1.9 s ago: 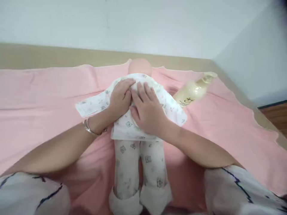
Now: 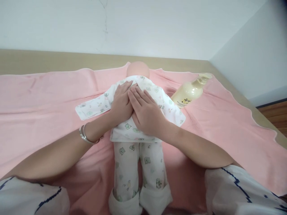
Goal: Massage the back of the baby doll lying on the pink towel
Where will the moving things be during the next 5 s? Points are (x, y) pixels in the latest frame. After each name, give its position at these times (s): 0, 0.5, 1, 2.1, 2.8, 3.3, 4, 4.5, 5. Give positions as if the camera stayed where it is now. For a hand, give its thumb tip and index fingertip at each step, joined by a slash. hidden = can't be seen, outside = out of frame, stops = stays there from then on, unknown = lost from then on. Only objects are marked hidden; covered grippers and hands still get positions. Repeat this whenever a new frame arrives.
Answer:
left hand: (134, 93)/(137, 85) (141, 103)/(144, 92) (132, 92)/(131, 82) (137, 99)/(136, 86) (135, 97)/(132, 84) (133, 94)/(132, 85) (140, 104)/(140, 93) (133, 94)/(129, 82) (135, 96)/(135, 88)
right hand: (133, 109)/(127, 92) (143, 91)/(140, 79) (134, 109)/(133, 93) (142, 91)/(146, 80) (141, 98)/(144, 84) (139, 99)/(143, 85) (143, 92)/(143, 82) (136, 100)/(139, 87) (139, 98)/(141, 84)

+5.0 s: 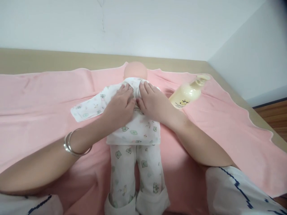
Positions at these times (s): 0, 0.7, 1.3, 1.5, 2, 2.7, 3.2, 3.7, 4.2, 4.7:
left hand: (132, 97)/(133, 88) (133, 102)/(133, 93) (127, 92)/(129, 88) (131, 96)/(129, 87) (129, 93)/(133, 93) (132, 100)/(133, 93) (128, 94)/(135, 98) (134, 103)/(137, 96) (128, 95)/(133, 89) (128, 94)/(127, 84)
right hand: (136, 99)/(139, 84) (137, 96)/(142, 81) (134, 105)/(132, 92) (136, 96)/(137, 84) (134, 105)/(136, 91) (137, 99)/(139, 85) (135, 104)/(137, 90) (141, 91)/(141, 84) (135, 105)/(133, 92) (137, 97)/(131, 79)

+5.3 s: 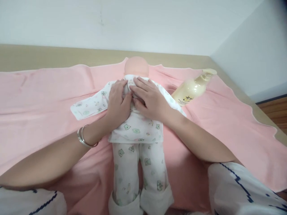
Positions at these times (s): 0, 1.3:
right hand: (137, 98)/(128, 89) (229, 42)/(223, 24)

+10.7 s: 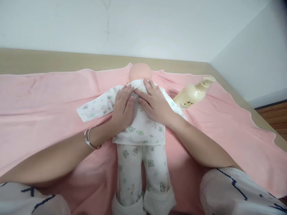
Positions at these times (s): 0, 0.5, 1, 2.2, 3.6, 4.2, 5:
left hand: (131, 98)/(135, 88) (132, 100)/(135, 90) (132, 100)/(135, 90) (132, 99)/(135, 90) (132, 97)/(130, 84) (138, 106)/(140, 92) (140, 99)/(140, 88)
right hand: (139, 98)/(133, 90) (135, 111)/(129, 102) (138, 107)/(139, 92) (138, 108)/(139, 93) (139, 102)/(135, 89) (143, 97)/(142, 84) (144, 94)/(149, 83)

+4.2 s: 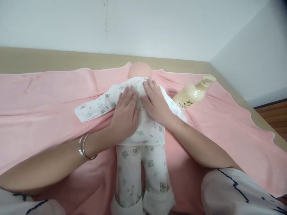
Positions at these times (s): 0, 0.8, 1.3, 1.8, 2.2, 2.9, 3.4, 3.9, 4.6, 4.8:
left hand: (137, 106)/(140, 92) (139, 99)/(139, 87) (142, 103)/(141, 93) (134, 90)/(134, 85) (135, 90)/(132, 84) (136, 95)/(138, 93) (135, 91)/(132, 92) (135, 89)/(134, 96) (136, 90)/(134, 84) (135, 90)/(134, 84)
right hand: (142, 97)/(142, 83) (143, 93)/(148, 82) (145, 88)/(145, 87) (141, 96)/(142, 88) (142, 92)/(145, 84) (142, 95)/(145, 91) (140, 103)/(141, 91) (140, 103)/(145, 89) (144, 89)/(146, 90) (144, 89)/(146, 90)

